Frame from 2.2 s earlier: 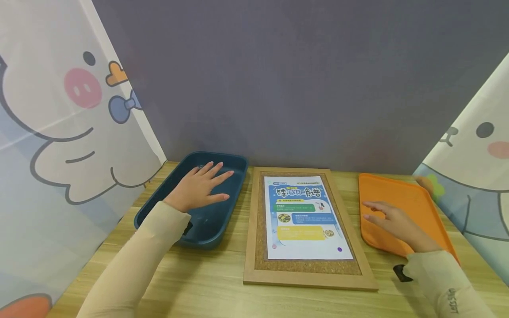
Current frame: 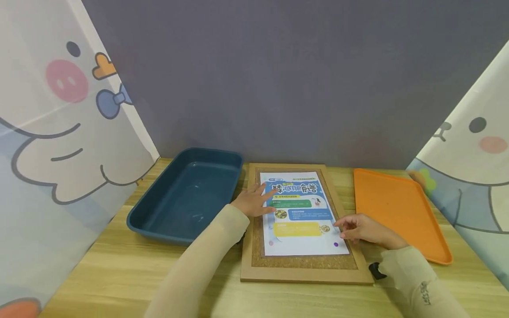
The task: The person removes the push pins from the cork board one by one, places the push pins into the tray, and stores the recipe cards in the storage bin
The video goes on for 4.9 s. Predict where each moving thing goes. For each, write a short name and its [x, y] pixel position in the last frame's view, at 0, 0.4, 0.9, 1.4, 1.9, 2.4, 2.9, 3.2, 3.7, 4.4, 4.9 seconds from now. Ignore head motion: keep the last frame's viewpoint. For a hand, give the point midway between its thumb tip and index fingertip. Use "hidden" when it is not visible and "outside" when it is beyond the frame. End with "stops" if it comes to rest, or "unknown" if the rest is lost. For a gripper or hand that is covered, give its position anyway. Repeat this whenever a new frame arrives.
left hand: [276, 202] [285, 203] [278, 206] [274, 215] stops
right hand: [340, 236] [341, 237] [343, 246] [342, 247] [342, 248] [338, 248] [338, 249] [339, 250] stops

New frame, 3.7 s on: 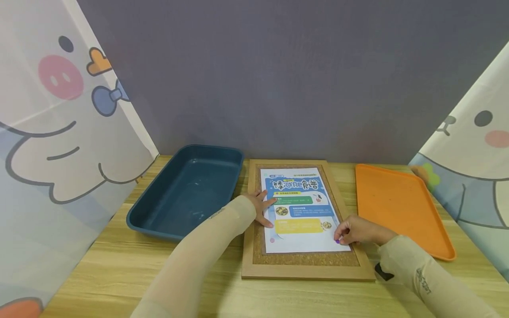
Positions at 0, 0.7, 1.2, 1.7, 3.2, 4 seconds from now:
purple push pin: [337, 240] [339, 239] [339, 240] [339, 240] [348, 231] [361, 222]
right hand: [340, 249] [342, 249] [342, 250] [342, 250] [353, 236] [366, 226]

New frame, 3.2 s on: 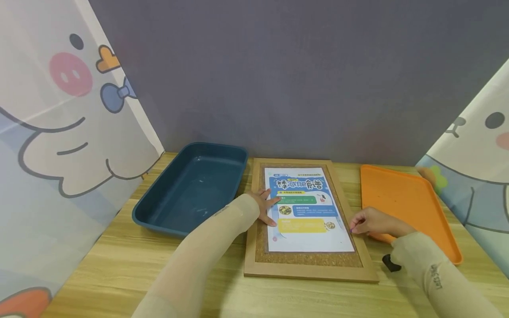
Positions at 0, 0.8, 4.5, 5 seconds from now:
purple push pin: [352, 231] [365, 224] hidden hidden
right hand: [356, 237] [370, 227] unknown

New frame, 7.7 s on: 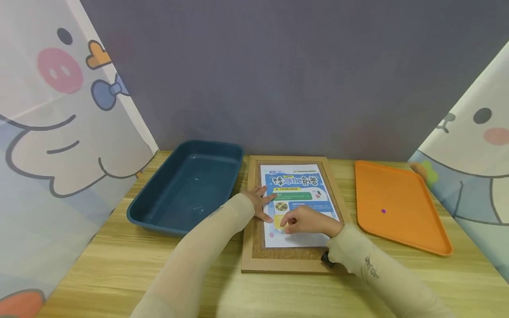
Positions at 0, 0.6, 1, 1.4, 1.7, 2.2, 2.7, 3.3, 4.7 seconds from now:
right hand: [283, 236] [272, 239] [271, 240] stops

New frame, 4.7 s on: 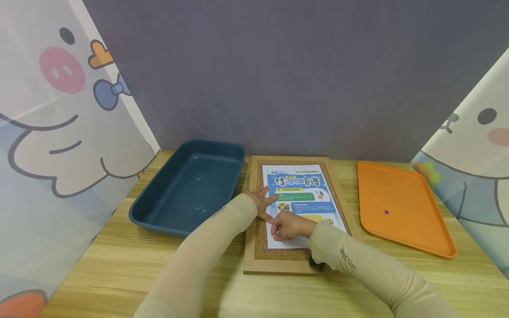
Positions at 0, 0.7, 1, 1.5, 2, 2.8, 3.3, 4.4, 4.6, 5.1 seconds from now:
pink push pin: [274, 236] [274, 236] [274, 236] [275, 237] [275, 236] [276, 236] [277, 237] [292, 228] [298, 227] [314, 217]
right hand: [275, 244] [274, 243] [275, 243] [276, 242] [277, 243] [278, 244] [279, 243] [294, 234] [300, 232] [316, 222]

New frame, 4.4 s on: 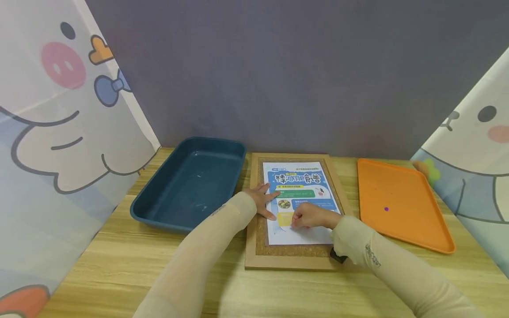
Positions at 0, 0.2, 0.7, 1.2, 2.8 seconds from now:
pink push pin: [293, 225] [298, 223] [314, 214] [331, 209] [374, 200]
right hand: [294, 231] [300, 228] [317, 219] [336, 213] [380, 204]

